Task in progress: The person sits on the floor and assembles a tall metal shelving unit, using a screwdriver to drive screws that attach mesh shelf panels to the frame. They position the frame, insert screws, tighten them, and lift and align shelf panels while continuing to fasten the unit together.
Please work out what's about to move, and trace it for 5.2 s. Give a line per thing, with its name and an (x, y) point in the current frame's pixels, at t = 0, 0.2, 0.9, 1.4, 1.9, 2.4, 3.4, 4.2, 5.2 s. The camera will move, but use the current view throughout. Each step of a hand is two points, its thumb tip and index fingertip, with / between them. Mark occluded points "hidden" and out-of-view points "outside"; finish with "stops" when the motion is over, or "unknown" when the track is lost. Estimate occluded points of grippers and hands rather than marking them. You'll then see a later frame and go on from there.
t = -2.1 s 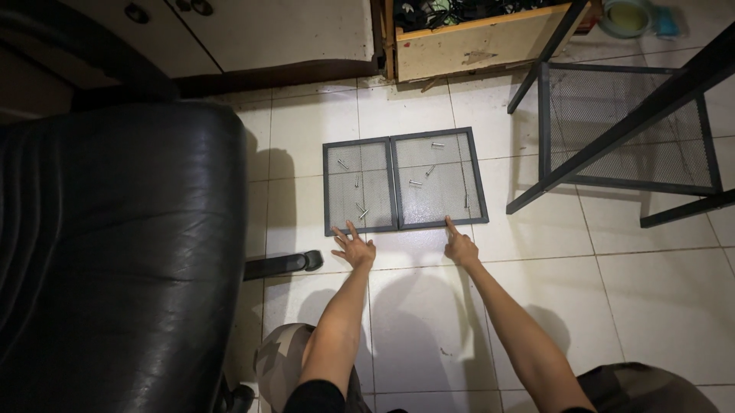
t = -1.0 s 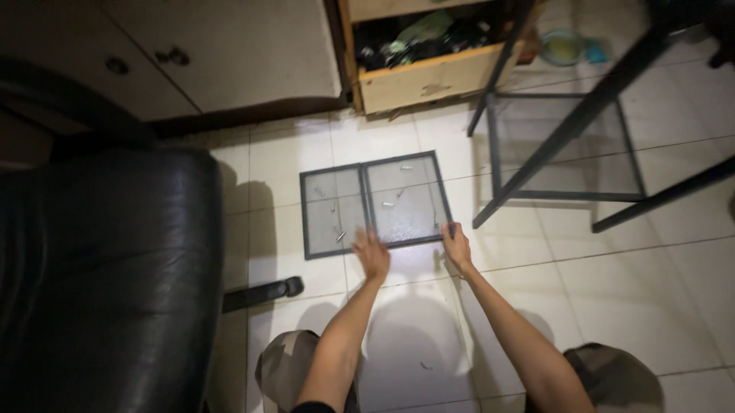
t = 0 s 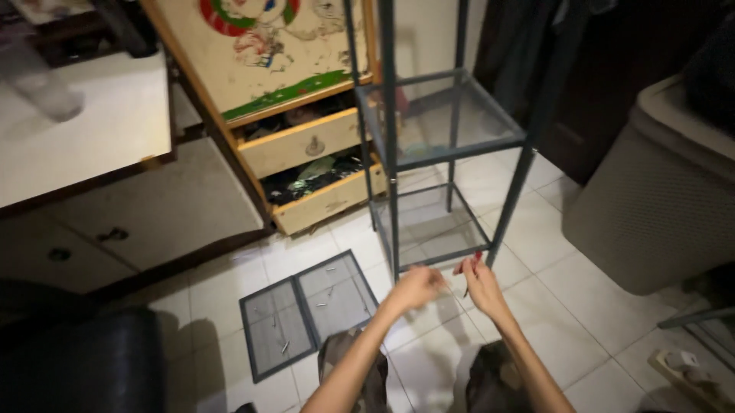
tall dark metal shelving unit: (439, 118) (439, 118) (445, 123) (445, 122) (444, 119) (461, 120) stops
metal driver tool with red grip: (471, 275) (481, 270) (477, 247) (491, 205) (600, 131) (600, 145) (459, 188) (450, 190) (453, 189)
left hand: (445, 281)/(439, 281) (414, 226)/(383, 204) (408, 204)/(390, 166) (412, 202)/(391, 165) (408, 201)/(387, 163) (409, 197)/(390, 158) (409, 201)/(398, 159) stops
right hand: (464, 256)/(457, 267) (476, 254)/(471, 269) (460, 253)/(459, 258) (456, 212)/(468, 210) (582, 126)/(565, 133) (582, 142)/(567, 155) (431, 187)/(430, 186) stops

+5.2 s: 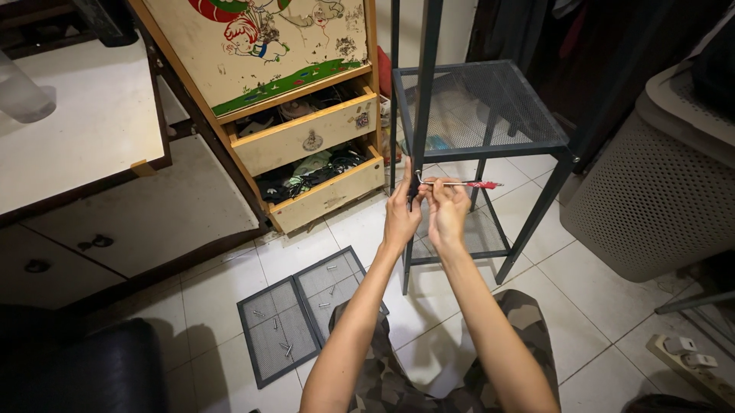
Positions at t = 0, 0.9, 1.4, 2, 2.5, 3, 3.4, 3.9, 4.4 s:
metal driver tool with red grip: (459, 184) (464, 172) (420, 154) (384, 193) (418, 211) (431, 194) (404, 156) (430, 165) (456, 174)
left hand: (416, 197)/(405, 156) (418, 197)/(407, 157) (415, 208)/(407, 178) (356, 185)/(339, 164) (419, 181)/(411, 179) (418, 177)/(421, 179) (350, 182)/(352, 178) (421, 199)/(425, 184) (424, 186)/(422, 181)
right hand: (438, 182)/(438, 180) (437, 176)/(438, 175) (421, 172)/(420, 167) (403, 204)/(391, 185) (411, 228)/(409, 219) (440, 190)/(426, 194) (404, 166)/(402, 158) (401, 226)/(403, 221) (460, 169)/(453, 171)

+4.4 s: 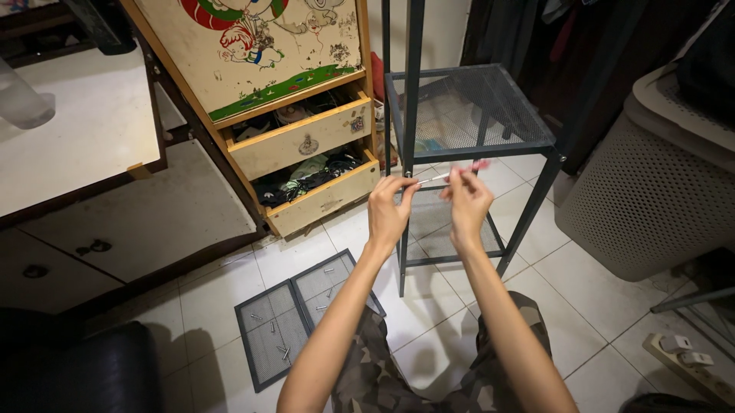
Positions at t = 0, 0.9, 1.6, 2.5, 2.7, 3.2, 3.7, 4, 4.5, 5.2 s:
metal driver tool with red grip: (448, 176) (421, 203) (426, 154) (438, 191) (448, 163) (383, 195) (417, 211) (423, 207) (453, 167) (432, 193)
left hand: (417, 187)/(414, 182) (410, 193)/(414, 180) (375, 179)/(370, 164) (417, 187)/(415, 179) (417, 186)/(413, 179) (381, 184)/(372, 170) (413, 192)/(416, 181) (413, 191)/(416, 181) (400, 182)/(401, 178) (423, 189)/(408, 176)
right hand: (452, 170)/(445, 172) (416, 225)/(418, 207) (420, 158)/(417, 154) (432, 205)/(436, 194) (439, 168)/(440, 162) (384, 209)/(385, 203) (413, 226)/(413, 212) (434, 208)/(418, 212) (459, 160)/(457, 161) (406, 231)/(399, 217)

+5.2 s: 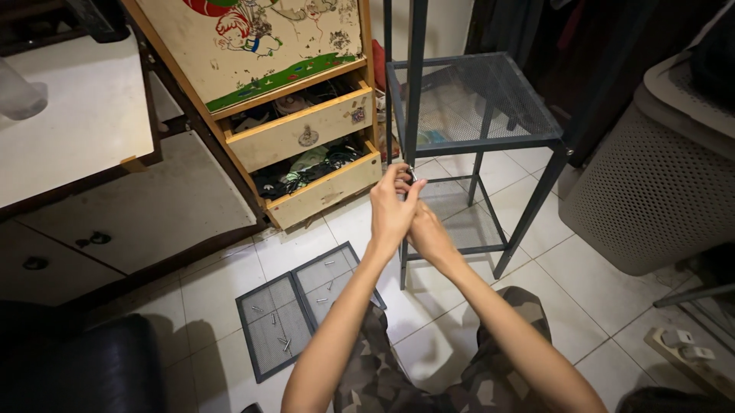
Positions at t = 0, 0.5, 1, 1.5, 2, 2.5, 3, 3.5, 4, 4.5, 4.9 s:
tall dark metal shelving unit: (469, 104) (469, 104) (469, 104) (469, 104) (469, 104) (469, 104) (470, 107) (471, 106) (445, 110) stops
metal driver tool with red grip: (433, 186) (420, 203) (428, 237) (449, 255) (486, 234) (462, 183) (467, 125) (499, 155) (530, 185) (561, 214) (552, 216)
silver screw: (409, 170) (412, 188) (415, 203) (429, 224) (442, 217) (461, 207) (468, 125) stops
left hand: (424, 182)/(409, 169) (413, 165)/(408, 169) (411, 208)/(407, 203) (421, 232)/(423, 224) (429, 226)/(431, 220) (441, 214)/(440, 205) (412, 184)/(390, 149) (406, 186)/(391, 148) (368, 173)/(357, 146) stops
right hand: (407, 225)/(401, 210) (425, 225)/(416, 214) (434, 246)/(429, 235) (449, 257)/(450, 251) (460, 242)/(461, 233) (451, 204)/(454, 202) (453, 132)/(465, 122) (539, 169)/(548, 159) (504, 194)/(515, 184) (559, 220)/(550, 222) (557, 213)/(556, 210)

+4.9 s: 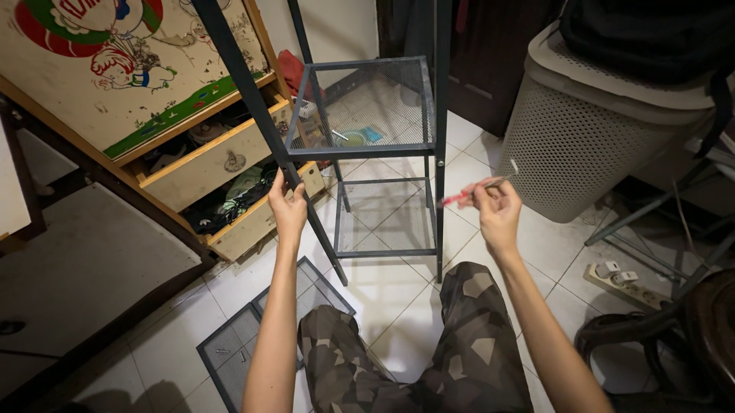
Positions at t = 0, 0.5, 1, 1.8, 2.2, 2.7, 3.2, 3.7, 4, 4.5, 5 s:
metal driver tool with red grip: (477, 190) (464, 194) (454, 194) (443, 195) (447, 194) (454, 200) (480, 183) (418, 132) (402, 182) (464, 191) (444, 138)
left hand: (301, 184)/(285, 161) (328, 193)/(285, 174) (441, 140)/(434, 130) (444, 162)/(431, 134) (444, 181)/(431, 133) (448, 181)/(431, 131) (452, 180)/(433, 132) (325, 157)/(331, 147) (389, 161)/(389, 146) (445, 175)/(442, 168) (381, 157)/(385, 153)
right hand: (480, 187)/(479, 184) (465, 197)/(455, 187) (456, 195)/(451, 186) (443, 194)/(437, 187) (448, 192)/(444, 185) (460, 205)/(454, 205) (508, 182)/(503, 187) (402, 125)/(399, 121) (370, 206)/(371, 199) (457, 218)/(468, 192) (445, 137)/(440, 132)

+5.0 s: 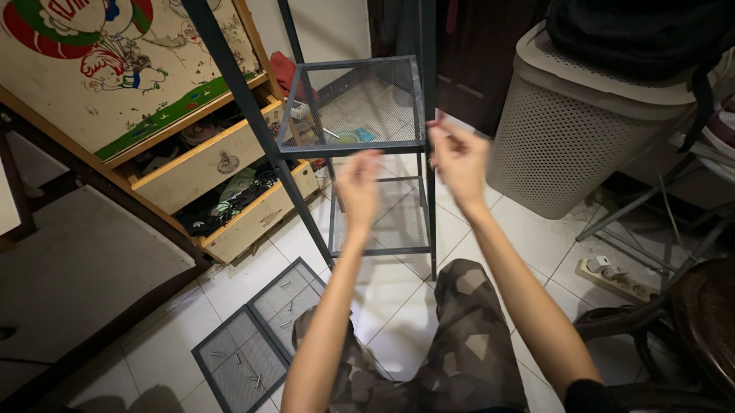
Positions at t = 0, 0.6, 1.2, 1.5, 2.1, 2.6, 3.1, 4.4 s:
metal driver tool with red grip: (435, 135) (414, 189) (477, 155) (417, 134) (436, 202) (474, 147) (401, 152) (432, 217)
left hand: (373, 156)/(378, 151) (418, 175)/(422, 155) (437, 176)/(435, 163) (303, 131)/(329, 130) (438, 178)/(441, 165) (440, 176)/(436, 166) (327, 153)/(325, 145) (435, 185)/(436, 179)
right hand: (436, 135)/(431, 130) (402, 214)/(401, 199) (483, 146)/(481, 139) (413, 139)/(410, 133) (431, 224)/(430, 200) (488, 133)/(481, 134) (404, 160)/(400, 147) (431, 227)/(417, 215)

